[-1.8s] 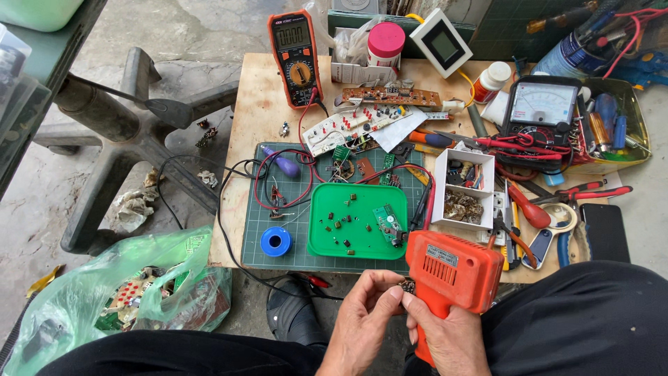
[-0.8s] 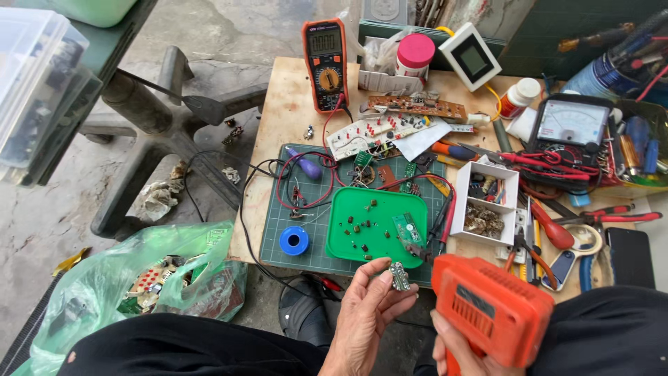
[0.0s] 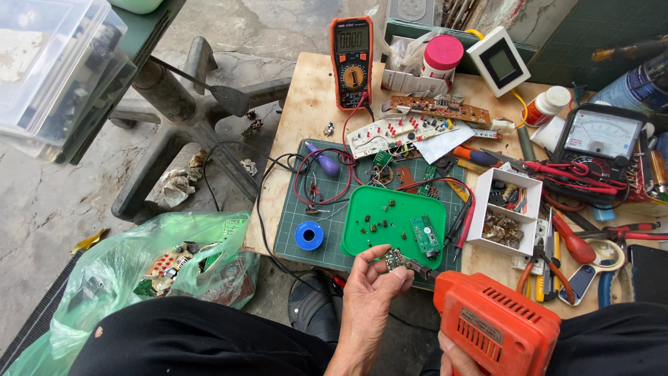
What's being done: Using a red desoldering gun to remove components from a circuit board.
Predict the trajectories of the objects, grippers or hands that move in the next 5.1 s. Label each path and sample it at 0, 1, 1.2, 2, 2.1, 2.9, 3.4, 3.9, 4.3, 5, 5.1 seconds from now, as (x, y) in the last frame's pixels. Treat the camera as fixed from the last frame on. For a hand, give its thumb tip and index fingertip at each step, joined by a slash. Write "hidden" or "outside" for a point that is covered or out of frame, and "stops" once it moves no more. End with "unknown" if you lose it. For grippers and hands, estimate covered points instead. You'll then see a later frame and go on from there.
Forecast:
red soldering gun: (495, 325) (497, 323) (498, 324) (499, 324) (499, 325) (503, 325) stops
right hand: (438, 341)/(463, 305) (441, 329)/(451, 338) (441, 328)/(446, 350) (442, 330)/(445, 351) (442, 330)/(446, 354) (443, 328)/(449, 323) (447, 329)/(451, 327) (447, 327)/(458, 316) (451, 326)/(453, 322) (451, 330)/(474, 306) (451, 329)/(463, 315)

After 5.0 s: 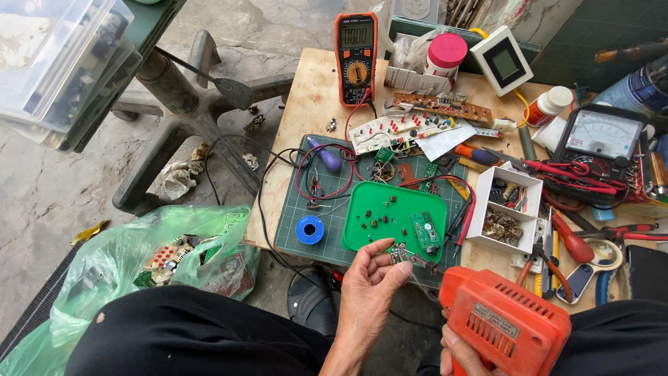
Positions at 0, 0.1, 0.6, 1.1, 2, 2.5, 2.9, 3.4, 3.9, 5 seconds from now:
red soldering gun: (504, 321) (505, 320) (508, 314) (509, 312) (515, 310) (509, 312) (512, 313) (507, 314) (508, 314) (511, 318)
left hand: (407, 266)/(394, 242) (407, 266)/(396, 244) (416, 266)/(395, 252) (414, 267)/(391, 250) (394, 250)/(394, 251) (392, 258)/(388, 256) (396, 250)/(392, 246) (394, 250)/(391, 246) (395, 249)/(393, 244) (396, 249)/(396, 245)
right hand: (448, 326)/(471, 303) (449, 325)/(460, 311) (454, 323)/(449, 314) (453, 321)/(444, 321) (464, 321)/(454, 313) (457, 323)/(449, 317) stops

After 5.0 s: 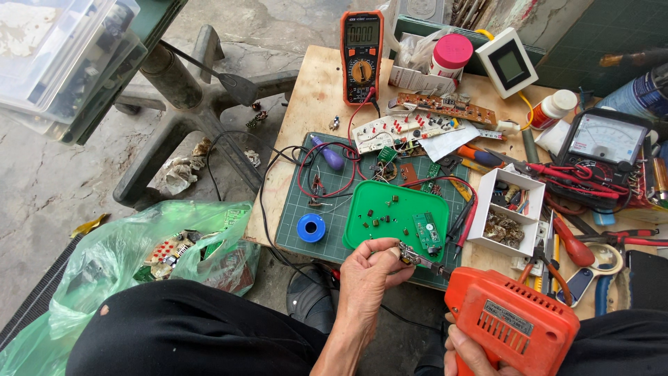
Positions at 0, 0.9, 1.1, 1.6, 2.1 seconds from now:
red soldering gun: (510, 321) (514, 320) (515, 321) (605, 299) (583, 279)
small dark circuit board: (408, 254) (411, 254) (411, 254) (412, 248) (435, 258)
left hand: (397, 249)/(398, 245) (398, 247)/(401, 242) (400, 247)/(402, 242) (401, 244)/(397, 239) (425, 258)/(421, 251)
right hand: (455, 326)/(452, 316) (457, 324)/(453, 317) (456, 326)/(453, 316) (547, 293)/(532, 316) (535, 279)/(522, 294)

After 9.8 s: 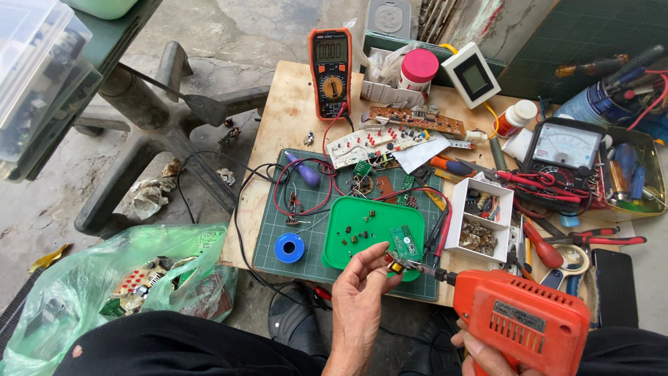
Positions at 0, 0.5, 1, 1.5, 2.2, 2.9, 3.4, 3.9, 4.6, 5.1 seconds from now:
red soldering gun: (520, 321) (521, 317) (519, 319) (530, 327) (513, 288) (658, 154) (533, 210) (513, 219) (510, 207) (514, 200)
small dark circuit board: (396, 260) (397, 259) (398, 262) (404, 264) (422, 292) hidden hidden hidden hidden hidden
small yellow and black component: (396, 267) (402, 266) (400, 270) hidden hidden hidden (288, 128) (278, 103) stops
small square green circuit board: (363, 168) (363, 168) (363, 168) (363, 168) (363, 168) (363, 168) (363, 168) (363, 168) (361, 157) (360, 148)
left hand: (383, 267)/(388, 247) (394, 269)/(393, 246) (390, 261)/(392, 248) (394, 267)/(391, 253) (409, 294)/(405, 274) (346, 231)/(339, 225) (301, 125)/(295, 114) (307, 141)/(302, 138) (361, 169)/(361, 164) (356, 143)/(352, 137)
right hand: (471, 334)/(464, 325) (470, 332)/(461, 323) (471, 332)/(463, 318) (474, 341)/(465, 327) (444, 298)/(441, 282) outside (538, 232)/(567, 185) (526, 249)/(549, 200) (506, 271)/(503, 238) (525, 217)/(538, 180)

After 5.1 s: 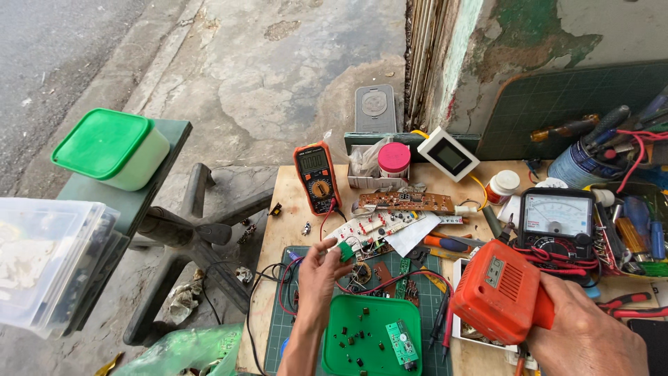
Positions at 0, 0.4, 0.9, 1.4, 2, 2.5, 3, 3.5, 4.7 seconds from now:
red soldering gun: (498, 292) (521, 290) (569, 272) (505, 292) (500, 280) (495, 286) (483, 290) stops
small square green circuit board: (343, 251) (379, 268) (387, 286) (378, 305) (397, 314) (411, 318) (414, 327) stops
left hand: (336, 249)/(336, 240) (375, 279)/(374, 257) (375, 286)/(388, 279) (365, 304)/(378, 295) (378, 321)/(389, 308) (394, 328)/(403, 306) (392, 323)/(412, 315) (386, 321)/(408, 310) (387, 321)/(401, 314)
right hand: (510, 314)/(522, 266) (537, 320)/(548, 286) (563, 320)/(594, 280) (505, 327)/(547, 300) (493, 306)/(543, 300) (500, 315)/(548, 301) (440, 325)/(431, 317) (439, 326)/(435, 325) (428, 334)/(424, 324)

